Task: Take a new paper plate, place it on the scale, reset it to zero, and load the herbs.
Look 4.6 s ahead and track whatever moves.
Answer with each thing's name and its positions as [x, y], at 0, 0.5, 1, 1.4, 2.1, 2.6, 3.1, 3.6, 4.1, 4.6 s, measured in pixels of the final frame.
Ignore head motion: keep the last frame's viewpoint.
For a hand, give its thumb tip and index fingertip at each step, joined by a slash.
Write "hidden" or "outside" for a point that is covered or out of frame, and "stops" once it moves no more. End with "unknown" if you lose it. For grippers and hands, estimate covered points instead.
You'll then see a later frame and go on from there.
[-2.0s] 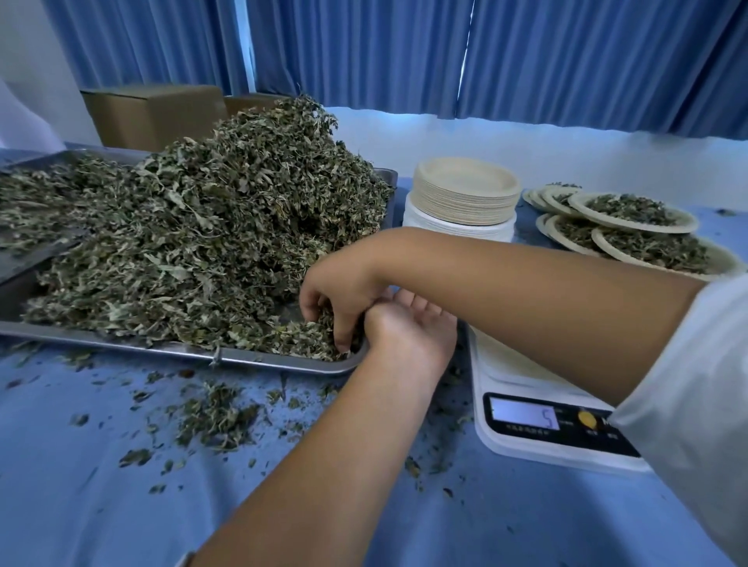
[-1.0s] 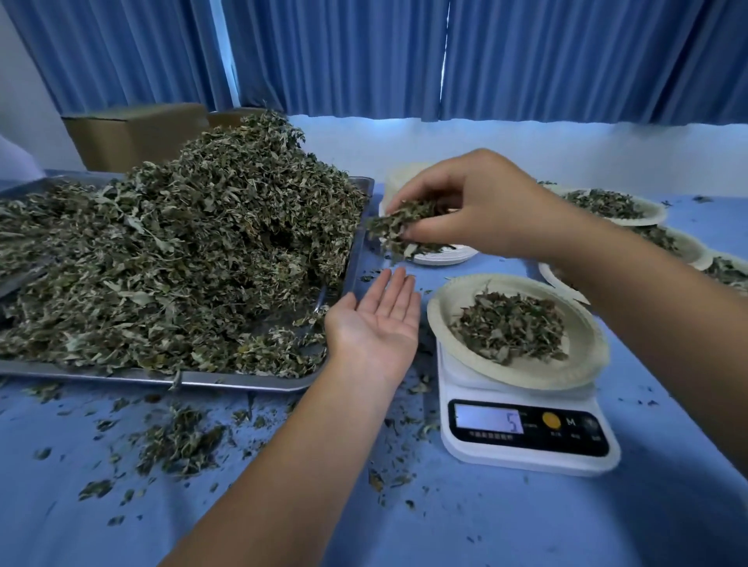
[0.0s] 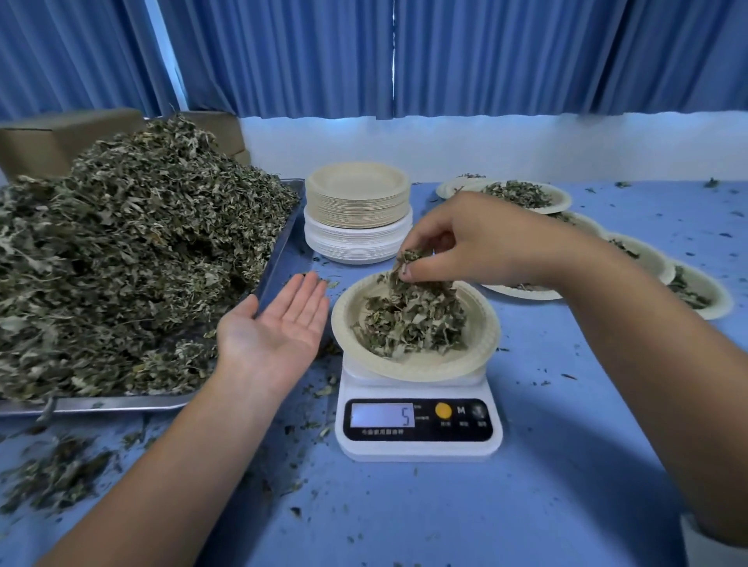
bunch of dried herbs: [411, 281] [406, 280] [400, 259] [409, 273] [408, 316] hidden hidden hidden hidden hidden
clump of dried herbs: hidden hidden hidden hidden [427, 312] [434, 259] [425, 250] [422, 251] [307, 251] [198, 299]
left hand: [263, 290]/[314, 277] [259, 289]/[312, 280] [259, 288]/[313, 279] [261, 288]/[314, 280] [258, 287]/[314, 280] [257, 287]/[315, 280] [256, 287]/[314, 280] [257, 287]/[314, 281] [262, 289]/[311, 279] [259, 277]/[296, 275]
right hand: [397, 273]/[400, 271] [393, 279]/[398, 276] [395, 259]/[401, 252] [394, 271]/[403, 268] [406, 349]/[395, 307] [415, 281]/[413, 271] [418, 254]/[402, 248] [418, 248]/[394, 254] [306, 244]/[282, 245] [207, 275]/[181, 279]

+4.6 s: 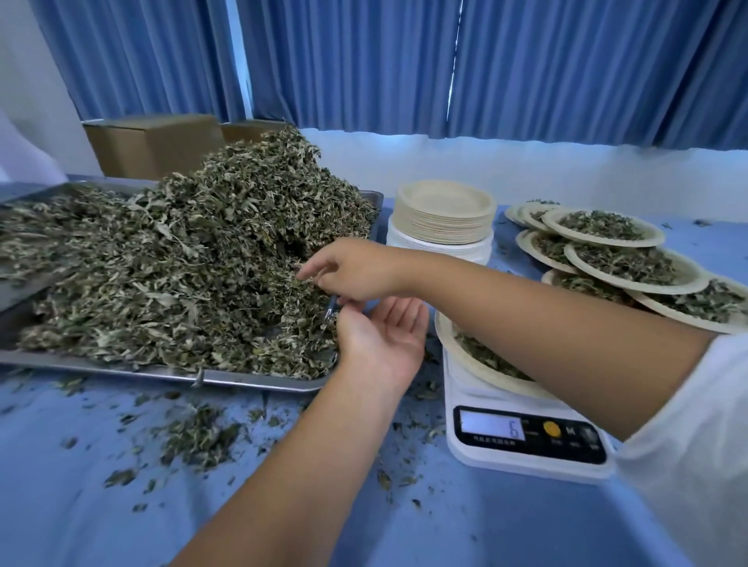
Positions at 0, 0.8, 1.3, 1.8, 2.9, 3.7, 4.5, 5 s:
small pinch of dried herbs: hidden hidden [295, 332] [337, 273] [498, 315] [497, 325] hidden hidden
right hand: [323, 274]/[297, 275] [396, 277]/[378, 280] [294, 338]/[284, 325] [343, 280]/[336, 269] [495, 288]/[480, 306] [489, 272]/[474, 295] [535, 267]/[518, 274] [566, 310]/[571, 324]

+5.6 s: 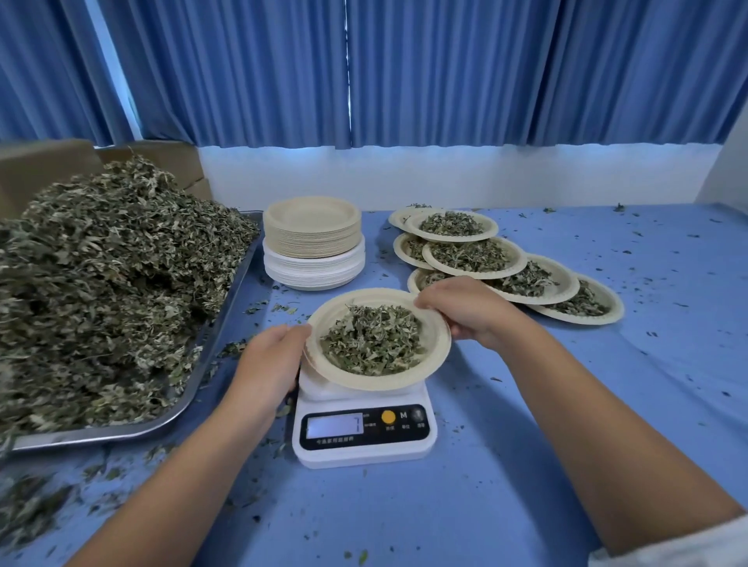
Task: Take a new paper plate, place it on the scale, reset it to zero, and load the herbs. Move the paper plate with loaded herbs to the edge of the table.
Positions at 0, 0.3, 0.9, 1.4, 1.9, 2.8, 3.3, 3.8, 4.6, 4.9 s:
beige paper plate: [376, 339] [425, 334] [535, 360] [541, 359] [515, 353] stops
beige paper plate: [311, 215] [311, 215] [311, 215] [311, 215] [311, 215] [311, 215] [307, 215] [309, 213] [350, 252] [350, 295]
left hand: [305, 322]/[301, 343] [356, 311]/[341, 345] [457, 337]/[455, 348] [464, 340]/[465, 349] [460, 324]/[461, 335] [260, 309]/[270, 309] [267, 305]/[271, 315] [273, 310]/[279, 309] [260, 287]/[284, 297] [261, 275]/[266, 306]
right hand: [417, 304]/[421, 309] [455, 303]/[461, 314] [565, 332]/[573, 338] [562, 325]/[581, 324] [561, 308]/[579, 305] [317, 226]/[319, 218] [307, 222]/[315, 229] [314, 222]/[319, 230] [373, 287]/[364, 276] [386, 331]/[375, 316]

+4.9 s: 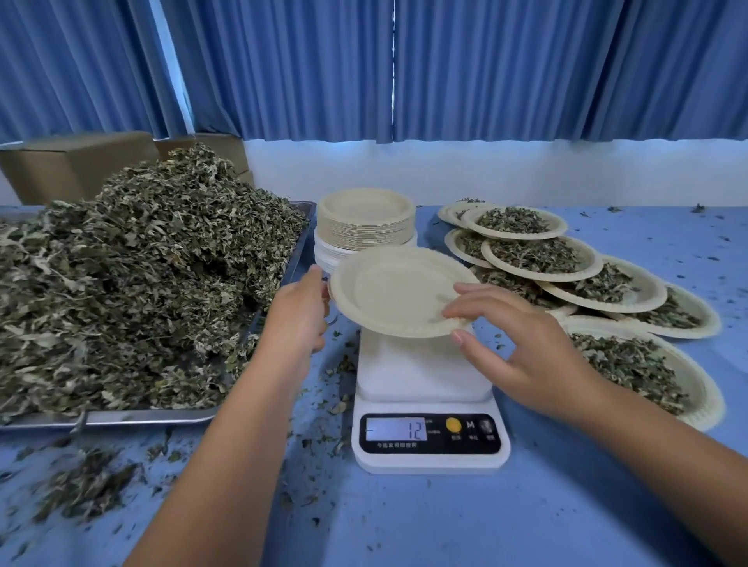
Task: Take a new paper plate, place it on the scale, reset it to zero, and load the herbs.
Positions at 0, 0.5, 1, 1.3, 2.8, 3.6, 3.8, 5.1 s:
beige paper plate: [404, 291] [417, 342] [417, 344] [422, 351] stops
bunch of dried herbs: hidden hidden hidden hidden [191, 316] [214, 257] [243, 249] [410, 350]
left hand: [319, 265]/[324, 298] [349, 300]/[324, 331] [306, 255]/[317, 304] [309, 253]/[322, 305] unknown
right hand: [455, 332]/[441, 315] [466, 356]/[465, 368] [503, 315]/[474, 340] [502, 312]/[472, 343] [179, 347]/[160, 295] [205, 268]/[195, 247] [232, 265]/[220, 241] [397, 302]/[389, 287]

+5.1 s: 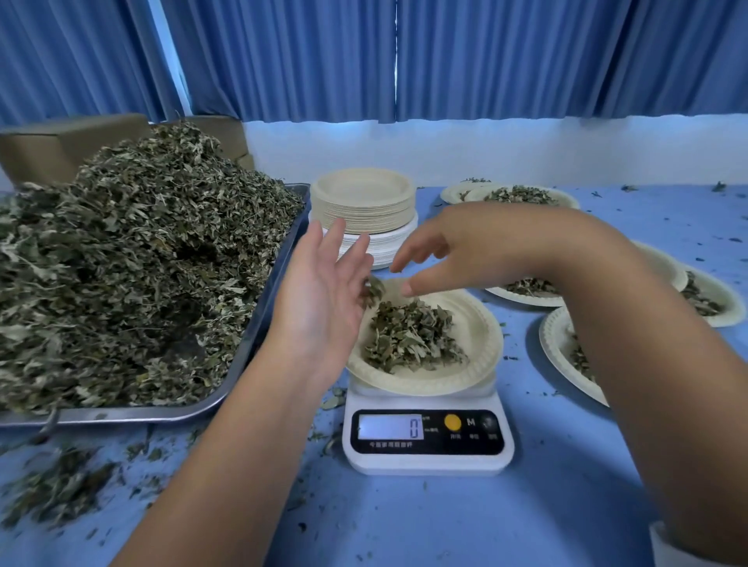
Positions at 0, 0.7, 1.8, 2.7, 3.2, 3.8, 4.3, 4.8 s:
bunch of dried herbs: hidden hidden [207, 367] [199, 372] [198, 285] [276, 232] [399, 257] [410, 310]
left hand: [321, 220]/[351, 217] [358, 284]/[348, 234] unknown
right hand: [392, 289]/[384, 274] [387, 279]/[372, 273] [201, 314]/[205, 307] [187, 380]/[173, 365] [192, 287]/[205, 275] [263, 237]/[281, 226] [394, 270]/[408, 257] [394, 326]/[392, 288]

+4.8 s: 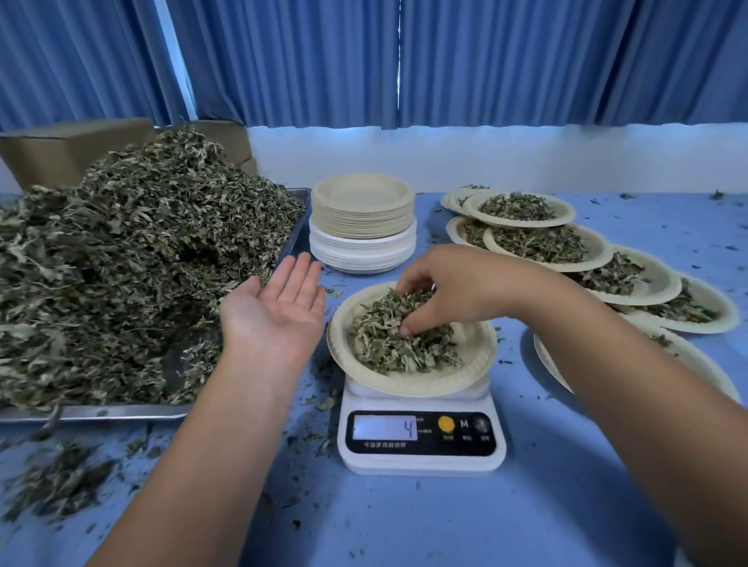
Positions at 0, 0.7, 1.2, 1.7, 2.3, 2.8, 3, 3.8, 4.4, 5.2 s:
bunch of dried herbs: [407, 313] [420, 297] [437, 270] [428, 283] [429, 323] [426, 301] [432, 312] [441, 301] [437, 294] [407, 316]
right hand: [390, 329]/[389, 291] [404, 306]/[409, 281] [421, 278]/[419, 257] [411, 280]/[412, 265] [398, 324]/[404, 315] [405, 284]/[417, 280] [410, 301]/[419, 298] [417, 288]/[427, 287] [417, 282]/[424, 280] [381, 326]/[370, 306]

